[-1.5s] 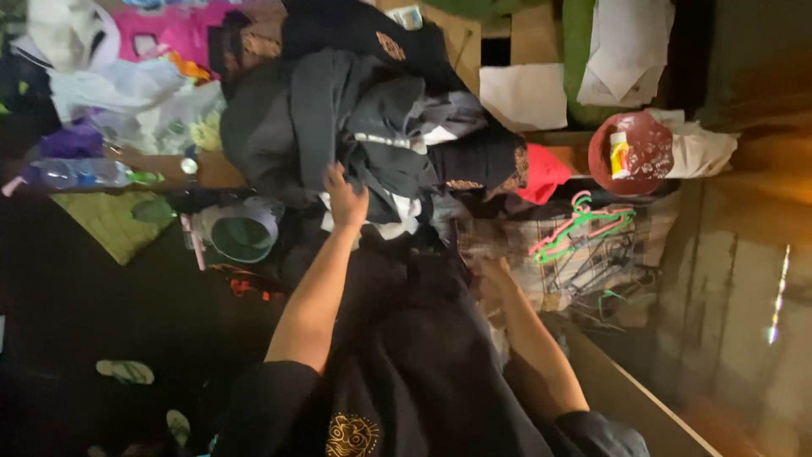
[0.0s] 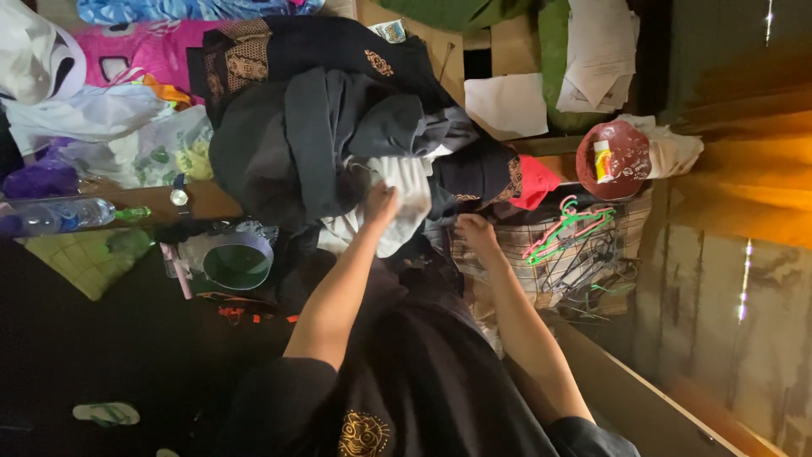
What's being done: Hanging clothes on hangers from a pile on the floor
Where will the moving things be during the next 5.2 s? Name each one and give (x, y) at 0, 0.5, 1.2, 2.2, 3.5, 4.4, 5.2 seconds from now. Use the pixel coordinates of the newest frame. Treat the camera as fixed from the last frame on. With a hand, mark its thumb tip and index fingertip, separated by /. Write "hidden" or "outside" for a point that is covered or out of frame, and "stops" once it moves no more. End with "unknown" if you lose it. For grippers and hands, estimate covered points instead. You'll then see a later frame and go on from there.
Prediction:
light grey zip-up jacket: (396, 197) (413, 207) (414, 232) (460, 264) (432, 201) (417, 218) (416, 204)
left hand: (395, 190)/(393, 189) (456, 255)/(460, 252) (393, 208)/(394, 207) (442, 324)/(463, 295) (406, 180)/(400, 187) (399, 195)/(394, 200) (464, 268)/(462, 256)
right hand: (460, 218)/(457, 217) (453, 195)/(441, 189) (440, 243)/(432, 233) (507, 211)/(485, 200) (485, 165)/(486, 168) (414, 224)/(416, 193) (405, 205)/(399, 191)

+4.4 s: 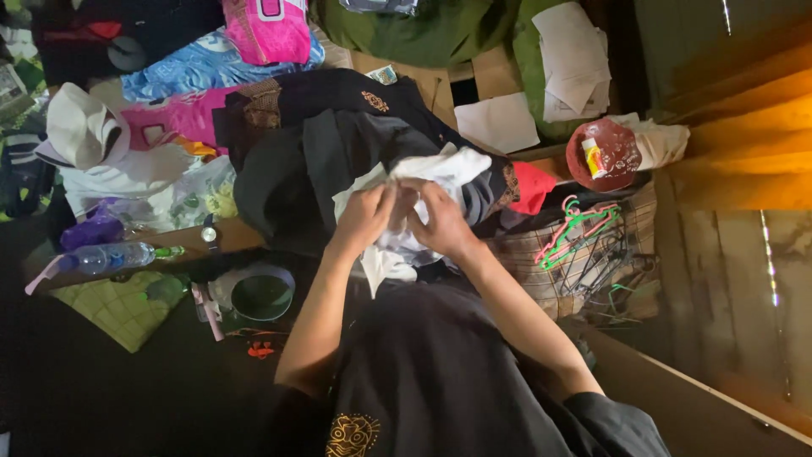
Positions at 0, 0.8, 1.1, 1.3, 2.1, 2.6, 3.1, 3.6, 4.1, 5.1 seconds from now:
left hand: (396, 191)/(393, 198) (462, 245)/(458, 236) (440, 218)/(442, 212) (380, 166)/(384, 177) (417, 241)/(391, 235) (360, 209)/(342, 196) (372, 211)/(362, 194) (341, 195)/(343, 193) (356, 194)/(350, 196) (375, 198)/(362, 199)
right hand: (411, 212)/(408, 182) (408, 212)/(401, 200) (421, 210)/(412, 193) (421, 213)/(411, 194) (415, 192)/(403, 194) (472, 184)/(455, 183) (533, 138)/(518, 154) (520, 145)/(527, 140) (496, 139)/(504, 137) (499, 149)/(497, 129)

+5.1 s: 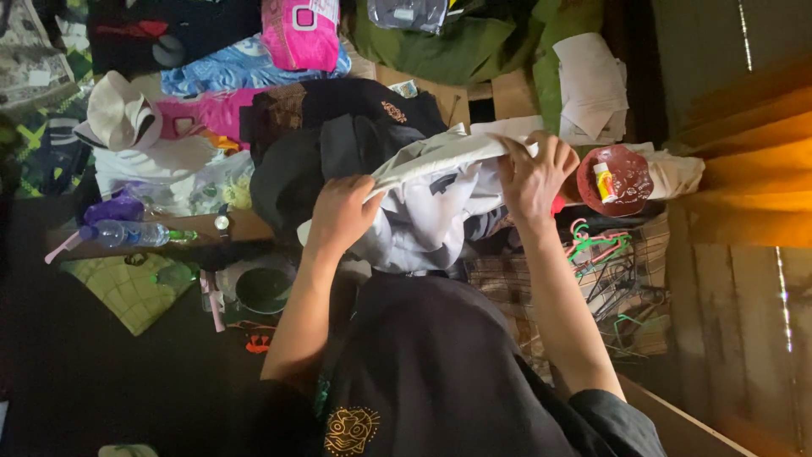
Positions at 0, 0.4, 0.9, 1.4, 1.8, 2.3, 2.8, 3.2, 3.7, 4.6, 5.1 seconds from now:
light grey zip-up jacket: (429, 197) (436, 203) (439, 250) (414, 179) (416, 183) (415, 186) (414, 199) (425, 183) (431, 188) (420, 191) (422, 193)
left hand: (381, 192)/(369, 192) (377, 175)/(374, 169) (361, 234)/(367, 242) (357, 172)/(350, 164) (350, 255)/(340, 254) (343, 255)/(333, 259) (350, 239)/(341, 247) (424, 251)/(415, 229) (459, 278)/(458, 273) (450, 278)/(452, 278) (453, 279)/(453, 288)
right hand: (506, 156)/(505, 136) (507, 164)/(503, 169) (538, 229)/(529, 207) (486, 216)/(493, 222) (482, 258)/(485, 258) (476, 260)/(478, 259) (472, 262)/(476, 262) (490, 265)/(497, 264) (486, 276)/(491, 274) (460, 268)/(446, 282) (457, 269)/(453, 283)

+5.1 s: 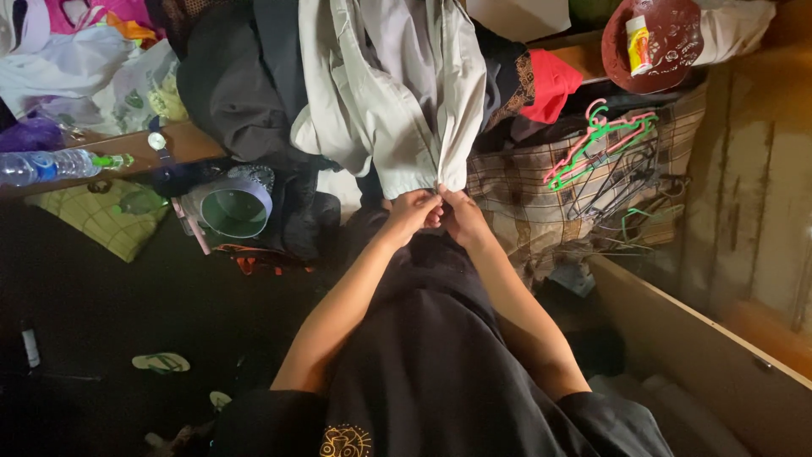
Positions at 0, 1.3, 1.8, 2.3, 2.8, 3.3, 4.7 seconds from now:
left hand: (439, 196)/(439, 207) (420, 175)/(415, 177) (432, 188)/(434, 188) (417, 202)/(420, 210) (431, 198)/(428, 201) (437, 199)/(419, 187) (438, 192)/(433, 200)
right hand: (443, 186)/(439, 202) (458, 197)/(460, 185) (464, 201)/(452, 198) (435, 196)/(430, 200) (440, 193)/(433, 195) (439, 193)/(433, 194) (464, 199)/(460, 191)

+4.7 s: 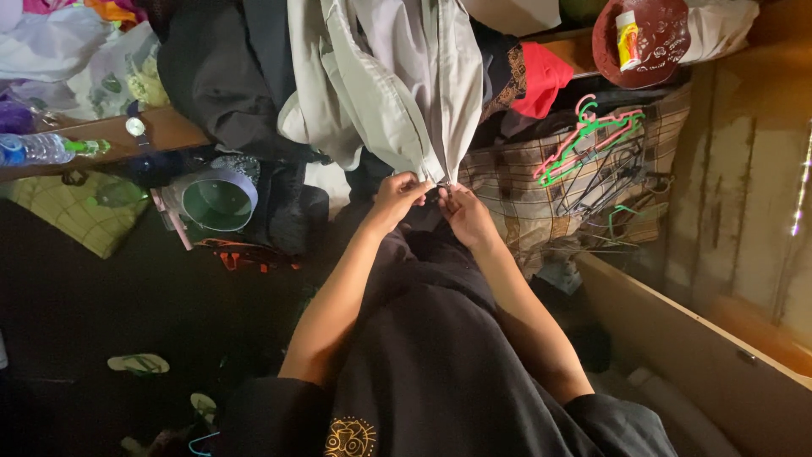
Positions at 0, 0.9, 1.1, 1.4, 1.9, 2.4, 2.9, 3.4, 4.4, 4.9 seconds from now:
right hand: (455, 191)/(451, 183) (449, 185)/(451, 192) (449, 184)/(455, 191) (449, 187)/(452, 190) (458, 181)/(467, 188) (450, 181)/(457, 189) (450, 183)/(455, 188) (449, 184)/(455, 187) (443, 183)/(440, 191) (441, 178)/(439, 188)

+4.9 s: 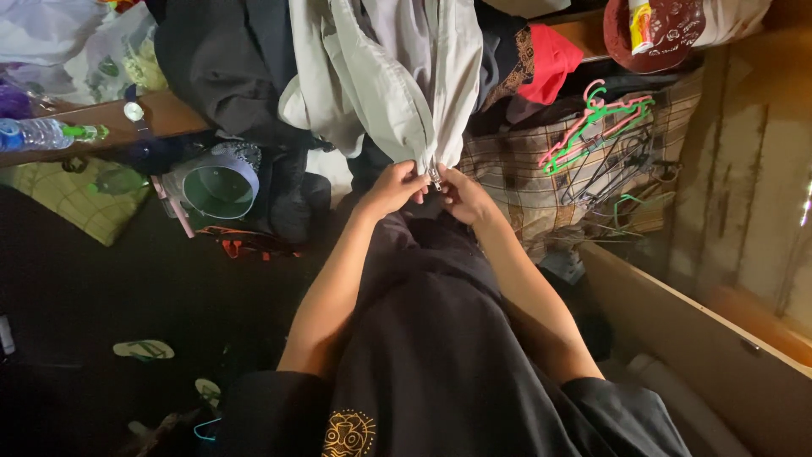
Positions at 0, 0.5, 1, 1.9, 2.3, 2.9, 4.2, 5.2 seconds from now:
light grey zip-up jacket: (387, 76) (388, 74) (388, 73) (386, 74) (389, 72) (389, 79) (383, 86) (381, 51)
left hand: (428, 179)/(428, 180) (426, 171)/(424, 178) (429, 174)/(427, 147) (431, 170)/(433, 180) (429, 169)/(431, 180) (422, 177)/(425, 179) (430, 195)/(428, 203) (381, 171)/(374, 171)
right hand: (444, 166)/(443, 176) (443, 165)/(448, 164) (446, 168)/(448, 167) (450, 161)/(447, 164) (446, 157)/(445, 168) (435, 153)/(433, 160) (437, 123)/(434, 119) (414, 70)/(414, 68)

